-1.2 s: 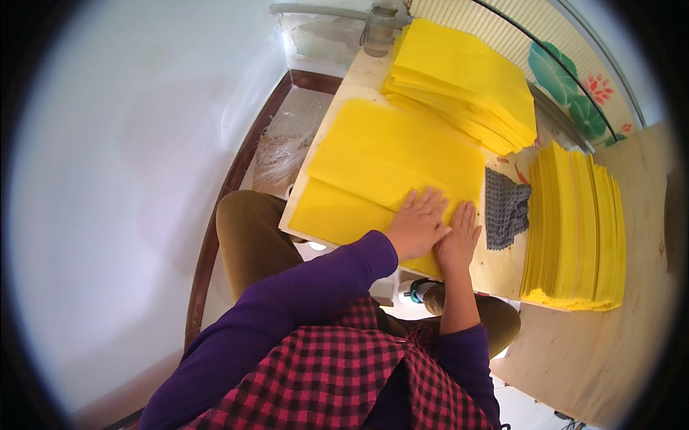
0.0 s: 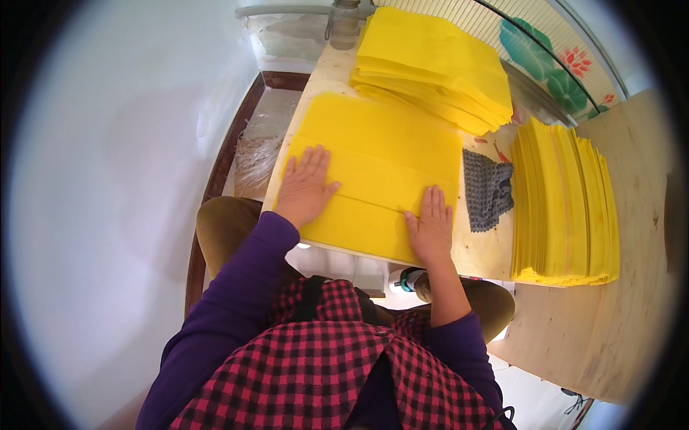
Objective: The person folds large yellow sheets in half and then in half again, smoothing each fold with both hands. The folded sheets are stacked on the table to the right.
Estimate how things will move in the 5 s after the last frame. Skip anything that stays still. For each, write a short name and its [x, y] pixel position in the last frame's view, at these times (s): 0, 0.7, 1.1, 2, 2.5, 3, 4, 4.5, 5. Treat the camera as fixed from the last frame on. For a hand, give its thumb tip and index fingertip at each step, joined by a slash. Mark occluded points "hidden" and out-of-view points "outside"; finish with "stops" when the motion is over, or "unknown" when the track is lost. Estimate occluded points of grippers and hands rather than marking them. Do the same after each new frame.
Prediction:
thin bunch of yellow paper sheets: [375, 154] [375, 154] [375, 154] [377, 152] [374, 159] [376, 172] [374, 176] [375, 179] [371, 187]
left hand: [337, 185]/[328, 153] [285, 186]/[291, 183] [286, 176]/[294, 176] [292, 163]/[299, 163] [286, 179]/[294, 179] [276, 170]/[288, 173] [309, 131]/[310, 130] [304, 134]/[306, 131] [302, 146]/[308, 137]
right hand: [407, 213]/[429, 187] [449, 231]/[436, 229] [462, 224]/[449, 225] [440, 212]/[420, 211] [448, 222]/[441, 222] [460, 219]/[452, 224] [457, 169]/[456, 169] [461, 179]/[463, 176] [458, 194]/[457, 189]

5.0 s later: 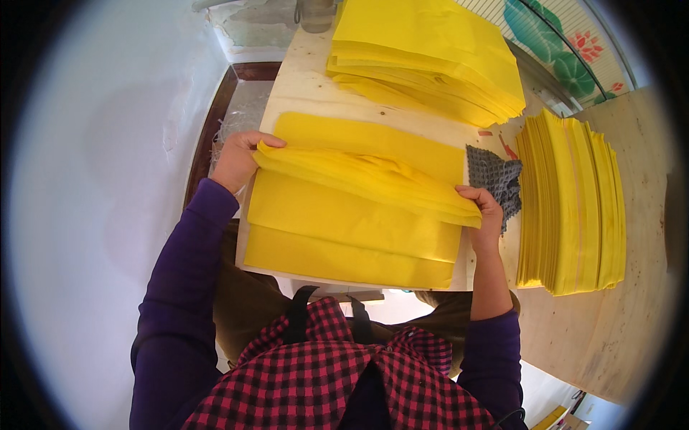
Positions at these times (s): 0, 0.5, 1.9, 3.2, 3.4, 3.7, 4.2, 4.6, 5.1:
left hand: [276, 156]/[282, 145] [276, 157]/[281, 147] [253, 138]/[263, 134] unknown
right hand: [461, 198]/[460, 192] [458, 206]/[458, 200] [452, 207]/[455, 201] [479, 216]/[477, 202] [408, 223]/[423, 192] [378, 213]/[406, 179] [381, 213]/[408, 180] [386, 213]/[411, 180] [346, 200]/[379, 166]

